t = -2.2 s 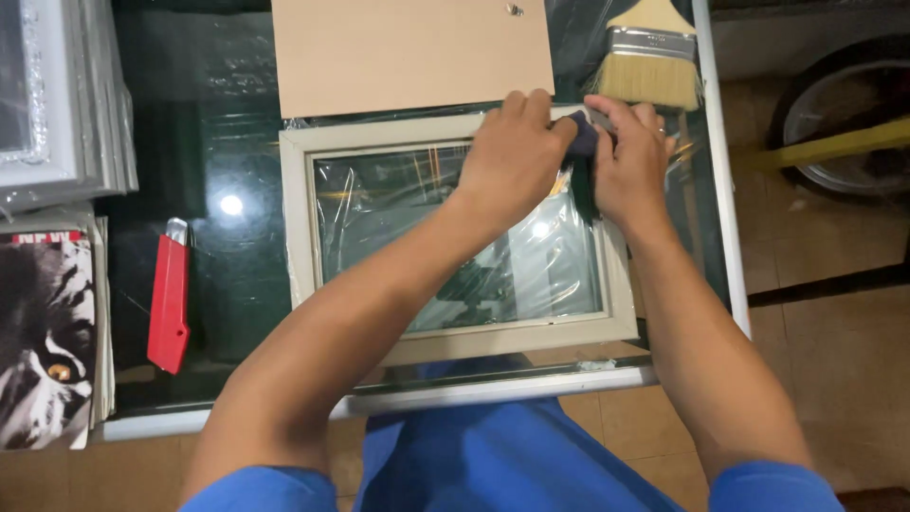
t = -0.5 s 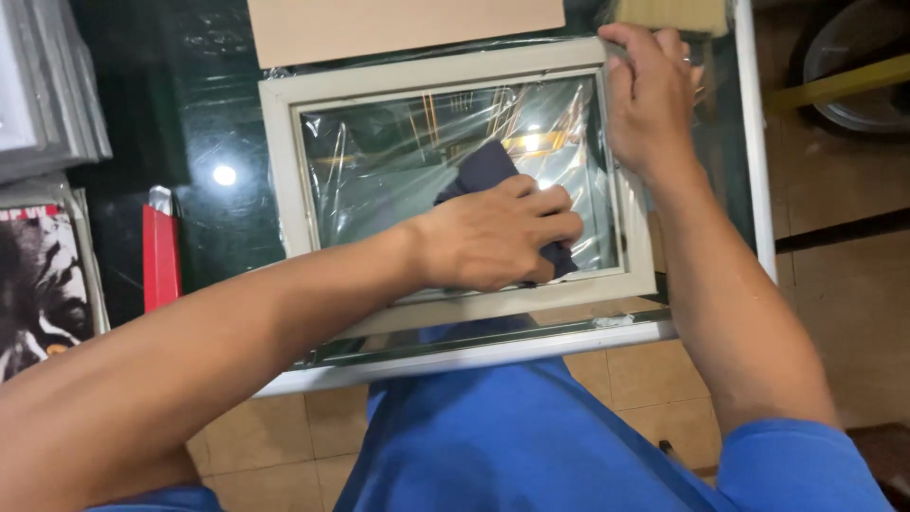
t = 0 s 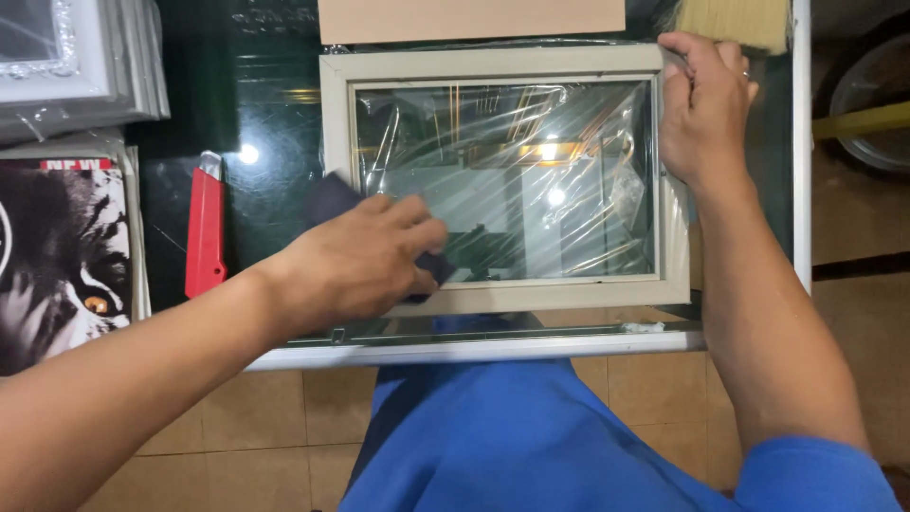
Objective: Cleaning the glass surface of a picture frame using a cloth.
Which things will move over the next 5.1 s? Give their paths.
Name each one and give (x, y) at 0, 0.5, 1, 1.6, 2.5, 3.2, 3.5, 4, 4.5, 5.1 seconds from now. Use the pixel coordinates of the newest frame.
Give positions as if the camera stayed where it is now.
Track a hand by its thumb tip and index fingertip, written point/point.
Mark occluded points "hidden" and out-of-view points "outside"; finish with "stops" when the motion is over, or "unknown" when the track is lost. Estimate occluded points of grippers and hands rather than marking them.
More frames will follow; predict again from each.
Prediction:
dark blue cloth: (367, 232) (517, 141) (608, 134) (366, 106) (509, 129) (414, 116) (362, 158) (610, 118) (577, 139) (364, 199)
left hand: (412, 286)/(422, 290) (509, 132)/(520, 102) (346, 61)/(339, 50) (326, 63)/(331, 61) (323, 59)/(324, 57) (316, 59)/(318, 57) (323, 61)/(324, 60) (326, 58)/(325, 56) (334, 62)/(330, 63) (315, 60)/(322, 60)
right hand: (671, 73)/(659, 43) (515, 169)/(553, 70) (611, 118)/(636, 80) (373, 131)/(363, 94) (497, 167)/(510, 125) (428, 151)/(413, 104) (371, 203)/(345, 178) (590, 160)/(605, 101) (573, 133)/(583, 79) (386, 241)/(346, 212)

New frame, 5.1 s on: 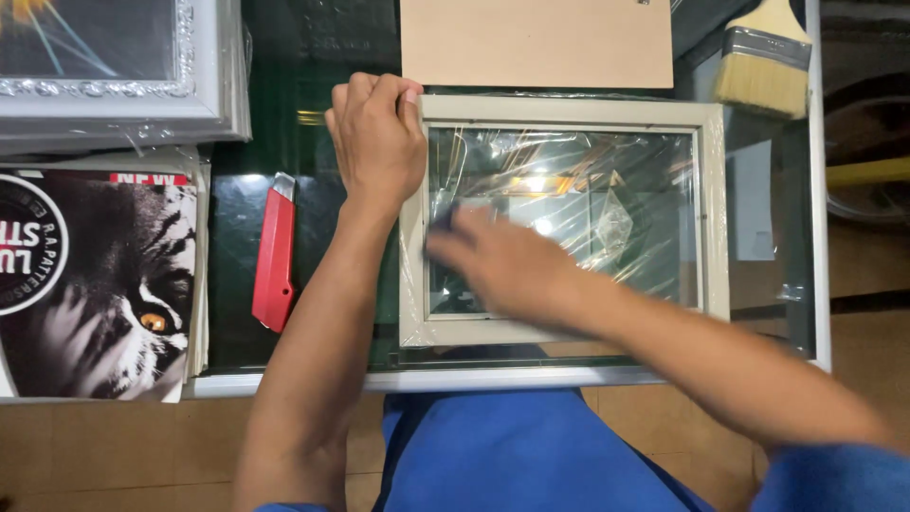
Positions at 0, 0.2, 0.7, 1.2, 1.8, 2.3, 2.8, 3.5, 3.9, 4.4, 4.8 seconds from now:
dark blue cloth: (449, 228) (483, 298) (609, 291) (646, 227) (539, 220) (444, 148) (515, 156) (476, 185) (541, 139) (707, 221) (728, 300)
left hand: (409, 96)/(414, 96) (414, 99)/(414, 100) (441, 109)/(422, 99) (439, 108)/(418, 99) (438, 105)/(418, 97) (417, 97)/(418, 94) stops
right hand: (469, 268)/(430, 239) (528, 320)/(477, 317) (622, 297)/(591, 285) (637, 224)/(637, 180) (526, 199)/(532, 160) (440, 183)/(434, 143) (520, 190)/(512, 147) (485, 183)/(452, 157) (537, 169)/(532, 150) (723, 190)/(683, 177) (711, 276)/(682, 242)

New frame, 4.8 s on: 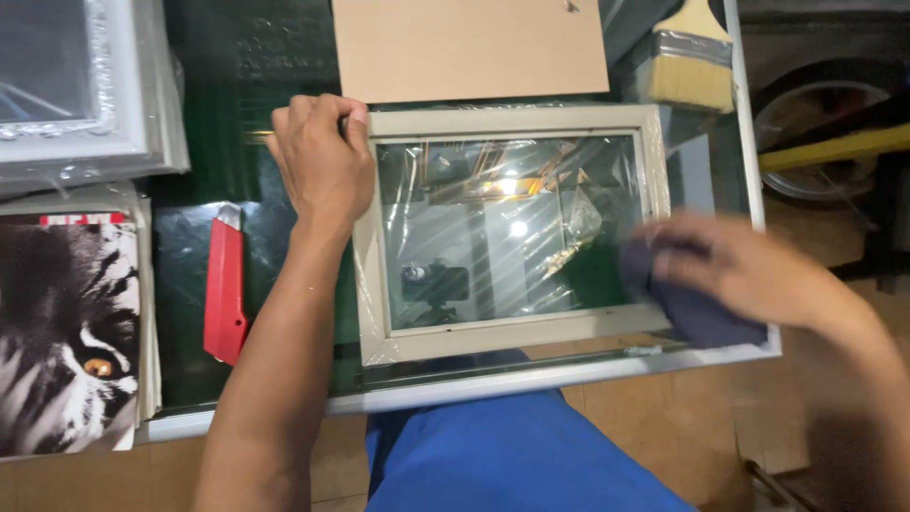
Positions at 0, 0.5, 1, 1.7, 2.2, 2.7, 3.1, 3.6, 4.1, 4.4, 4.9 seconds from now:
dark blue cloth: (685, 289) (424, 261) (439, 170) (588, 219) (389, 200) (495, 188) (469, 203) (458, 174) (544, 215) (460, 220) (543, 261)
left hand: (357, 119)/(361, 118) (360, 120)/(356, 122) (356, 117)/(355, 124) (355, 120)/(353, 125) (356, 118)/(351, 121) (394, 132)/(407, 105) (467, 173)/(468, 189) (451, 192)/(438, 173) (573, 177)/(548, 166) (464, 185)/(439, 171) (582, 216)/(562, 204)
right hand: (667, 267)/(638, 235) (418, 242)/(403, 207) (454, 212)/(436, 161) (589, 213)/(581, 177) (399, 230)/(378, 183) (501, 169)/(498, 128) (574, 160)/(572, 117) (638, 124)/(634, 113) stops

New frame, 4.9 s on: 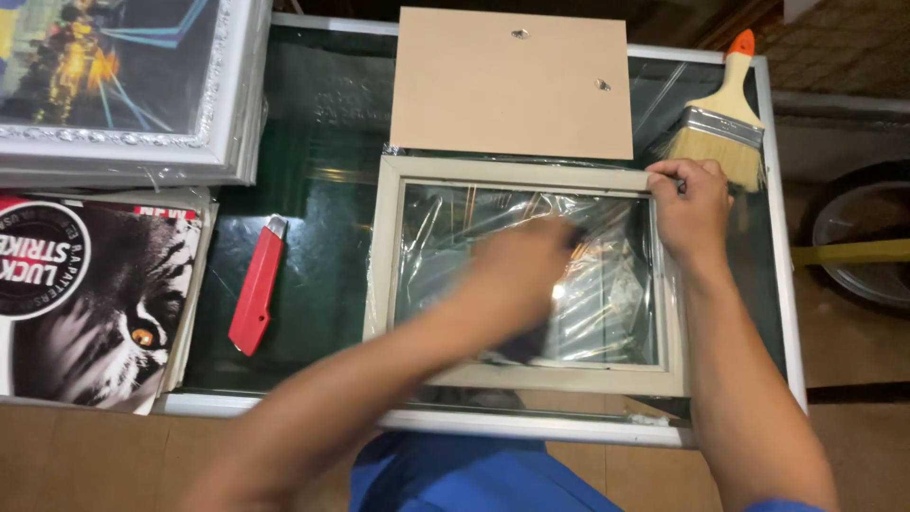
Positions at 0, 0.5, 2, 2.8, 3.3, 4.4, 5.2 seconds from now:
dark blue cloth: (537, 299) (610, 282) (504, 199) hidden hidden (591, 293) (520, 306)
left hand: (576, 260)/(562, 248) (642, 300)/(643, 291) (498, 207)/(492, 206) (623, 208)/(617, 214) (640, 207)/(632, 203) (646, 301)/(645, 285) (542, 350)/(557, 346)

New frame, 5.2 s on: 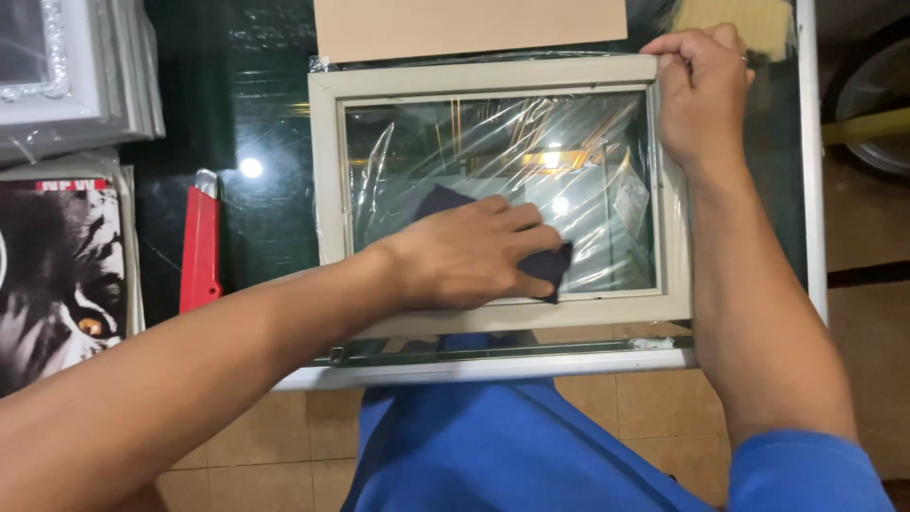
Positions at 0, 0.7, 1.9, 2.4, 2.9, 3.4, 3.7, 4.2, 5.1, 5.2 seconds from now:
dark blue cloth: (498, 239) (410, 194) (335, 113) (357, 291) (527, 136) (527, 138) (482, 126) (588, 102) (495, 117) (377, 144)
left hand: (525, 288)/(544, 280) (412, 169)/(386, 118) (300, 76)/(298, 64) (302, 69)/(304, 58) (319, 74)/(315, 67) stops
right hand: (664, 60)/(646, 59) (676, 62)/(674, 26) (346, 143)/(323, 112) (397, 318)/(354, 307) (531, 194)/(526, 126) (519, 194)/(510, 133) (480, 177)/(486, 98) (578, 139)/(609, 94) (493, 162)/(500, 112) (386, 182)/(385, 133)

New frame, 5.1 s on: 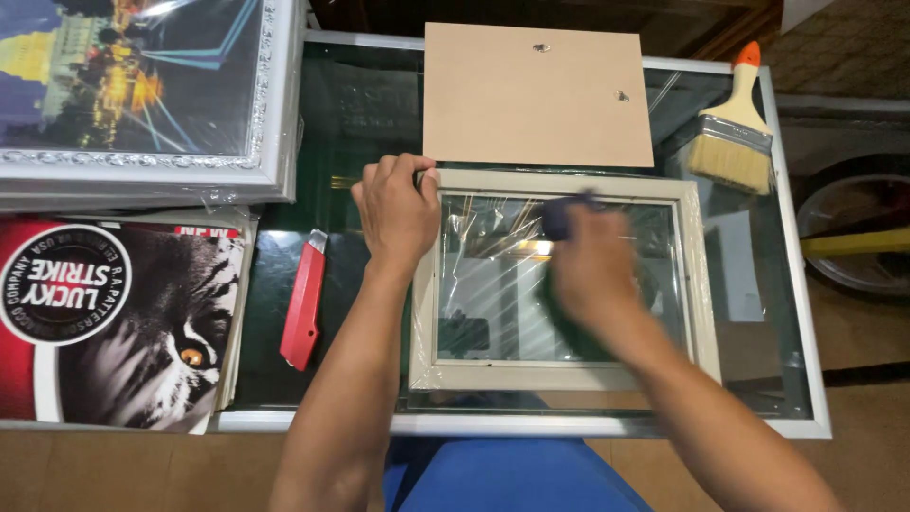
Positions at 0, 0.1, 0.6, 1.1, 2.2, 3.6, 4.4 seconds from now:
dark blue cloth: (566, 218) (473, 230) (635, 223) (461, 270) (560, 217) (578, 212) (599, 243)
right hand: (561, 250)/(570, 214) (477, 259)/(479, 222) (632, 249)/(647, 220) (482, 293)/(458, 268) (555, 244)/(565, 220) (571, 241)/(581, 214) (594, 268)/(604, 242)

